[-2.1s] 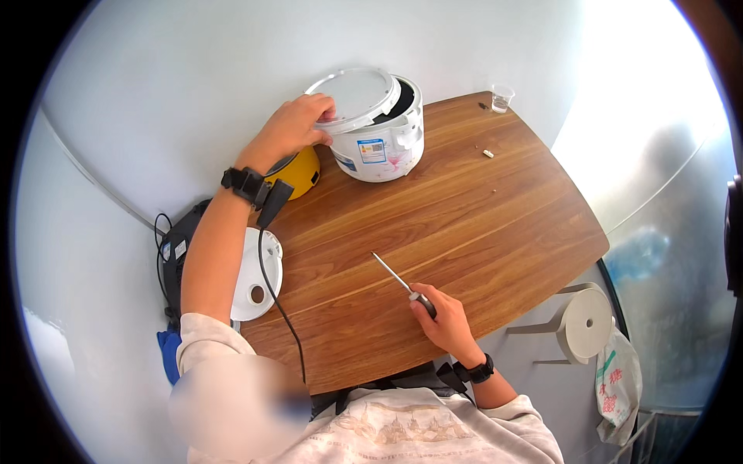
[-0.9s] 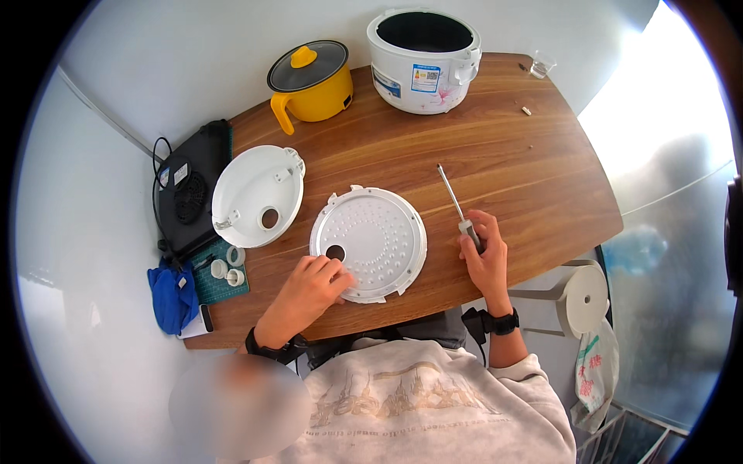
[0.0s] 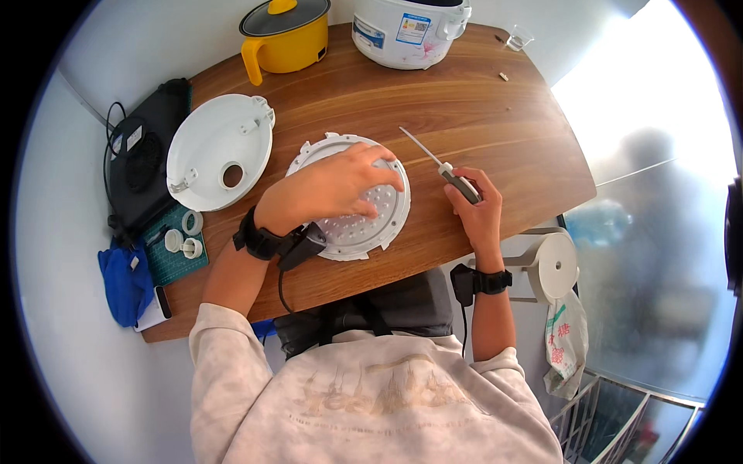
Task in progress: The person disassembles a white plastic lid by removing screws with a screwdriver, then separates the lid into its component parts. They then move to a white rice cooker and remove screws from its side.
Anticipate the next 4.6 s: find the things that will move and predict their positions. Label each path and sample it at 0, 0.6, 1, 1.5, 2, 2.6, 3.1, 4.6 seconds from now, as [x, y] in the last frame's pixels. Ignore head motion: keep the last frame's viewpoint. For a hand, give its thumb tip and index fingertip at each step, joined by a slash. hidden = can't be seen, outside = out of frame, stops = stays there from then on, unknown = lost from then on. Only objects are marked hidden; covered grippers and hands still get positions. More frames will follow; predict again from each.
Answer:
gray-handled screwdriver: [442, 167] [465, 164] [477, 190] [446, 194] [442, 201] [438, 200] [417, 199] [410, 191]
right hand: [449, 187]/[455, 173] [482, 178]/[494, 168] [508, 180]/[517, 161] [467, 187]/[481, 161] [465, 200]/[481, 168] [445, 198]/[460, 158] [426, 223]/[471, 162] [422, 206]/[443, 156]

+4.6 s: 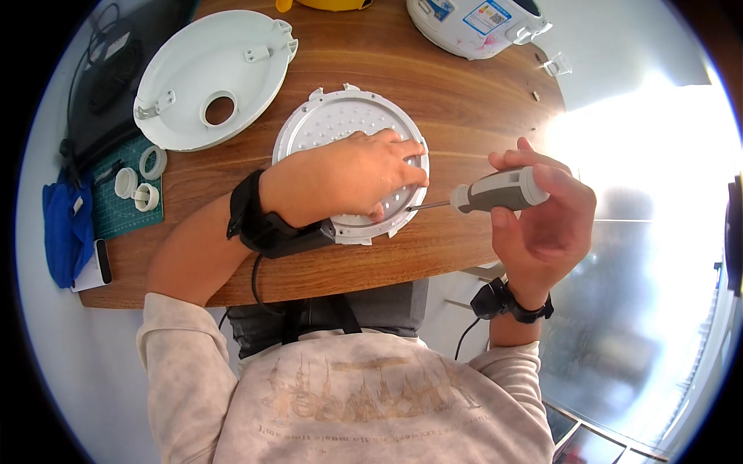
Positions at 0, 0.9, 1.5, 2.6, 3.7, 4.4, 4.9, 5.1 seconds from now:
gray-handled screwdriver: [470, 197] [488, 254] [468, 211] [500, 203] [494, 200] [486, 200] stops
left hand: [366, 211]/[418, 184] [366, 213]/[418, 185] [400, 212]/[432, 183] [384, 200]/[444, 194] [390, 205]/[435, 198] [387, 203]/[428, 200] [381, 207]/[431, 201] [377, 207]/[431, 199]
right hand: [474, 217]/[531, 174] [490, 279]/[519, 233] [524, 244]/[509, 176] [591, 194]/[565, 196] [582, 183]/[555, 184] [570, 181]/[543, 177] [572, 183]/[549, 179] [571, 185]/[551, 175]

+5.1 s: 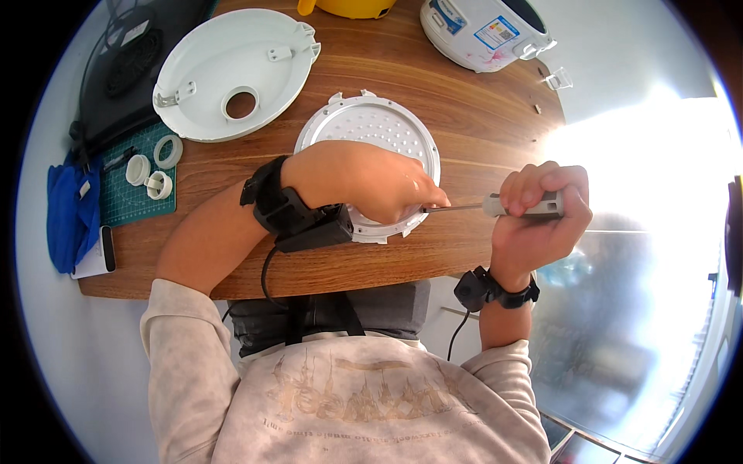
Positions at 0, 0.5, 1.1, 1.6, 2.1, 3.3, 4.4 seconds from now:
gray-handled screwdriver: [495, 205] [485, 203] [482, 206] [479, 198] [485, 203] [486, 200] [489, 197]
left hand: [389, 208]/[439, 202] [403, 209]/[439, 202] [398, 213]/[433, 210] [394, 209]/[434, 210] [403, 212]/[433, 211] [402, 219]/[435, 209] [438, 202]/[471, 179]
right hand: [572, 188]/[554, 179] [499, 202]/[553, 180] [478, 213]/[526, 203] [495, 205]/[529, 192] [492, 213]/[527, 201] [495, 215]/[535, 199] [486, 210]/[524, 191]

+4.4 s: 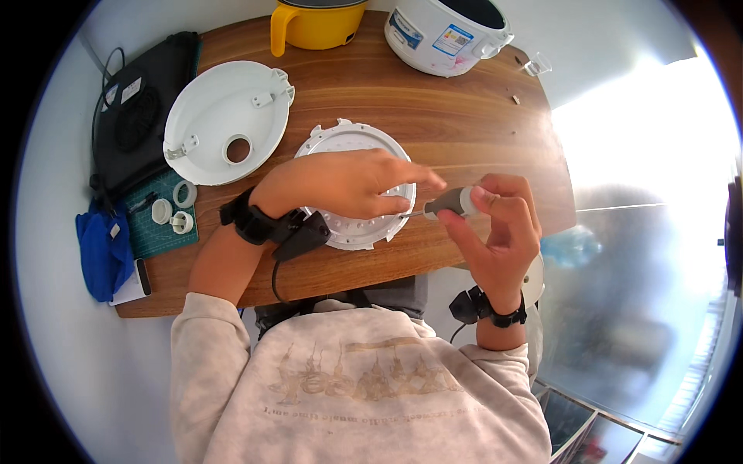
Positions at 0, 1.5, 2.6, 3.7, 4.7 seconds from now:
gray-handled screwdriver: [438, 208] [437, 199] [443, 201] [447, 200] [482, 190]
left hand: [405, 213]/[435, 187] [432, 216]/[439, 187] [426, 220]/[444, 186] [272, 219]/[258, 216] [298, 205]/[281, 195]
right hand: [438, 218]/[467, 199] [443, 214]/[469, 199] [456, 212]/[469, 194] [478, 208]/[510, 191] [502, 195]/[523, 182]

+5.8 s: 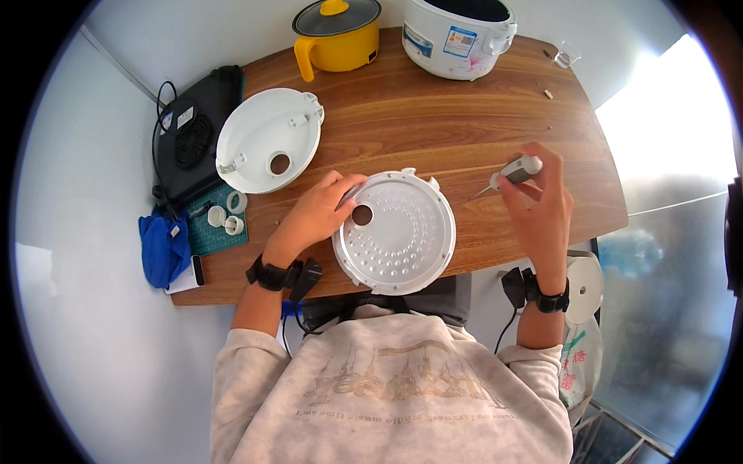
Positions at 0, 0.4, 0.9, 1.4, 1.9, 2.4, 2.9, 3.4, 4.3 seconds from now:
round perforated inner lid: [394, 232] [397, 240] [400, 240] [401, 241] [400, 241] [401, 241] [400, 240] [400, 240] [414, 240]
gray-handled screwdriver: [500, 179] [479, 170] [459, 164] [459, 165] [463, 164] [460, 165] [451, 159] [427, 149] [467, 206]
left hand: [353, 203]/[363, 181] [383, 229]/[380, 185] [385, 259]/[388, 200] [386, 260]/[388, 200] [388, 260]/[389, 200] [387, 259]/[388, 200] [387, 260]/[389, 200] [386, 259]/[389, 200] [410, 260]/[391, 206]
right hand: [501, 178]/[523, 145] [484, 165]/[515, 138] [463, 153]/[496, 141] [464, 153]/[496, 142] [468, 150]/[501, 140] [464, 152]/[497, 141] [452, 145]/[483, 135] [425, 141]/[438, 114] [473, 223]/[478, 206]

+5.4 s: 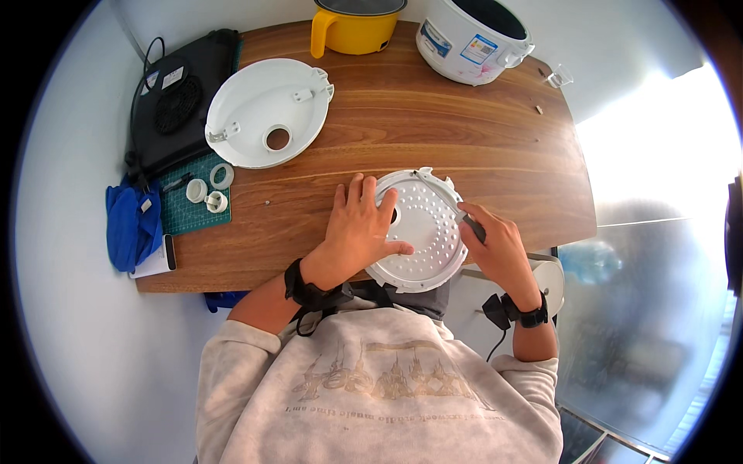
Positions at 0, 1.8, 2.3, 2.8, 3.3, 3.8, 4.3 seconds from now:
gray-handled screwdriver: [455, 210] [461, 156] [468, 167] [461, 204] stops
right hand: [464, 227]/[463, 208] [494, 161]/[465, 154] [480, 183]/[467, 166] [473, 213]/[462, 202] stops

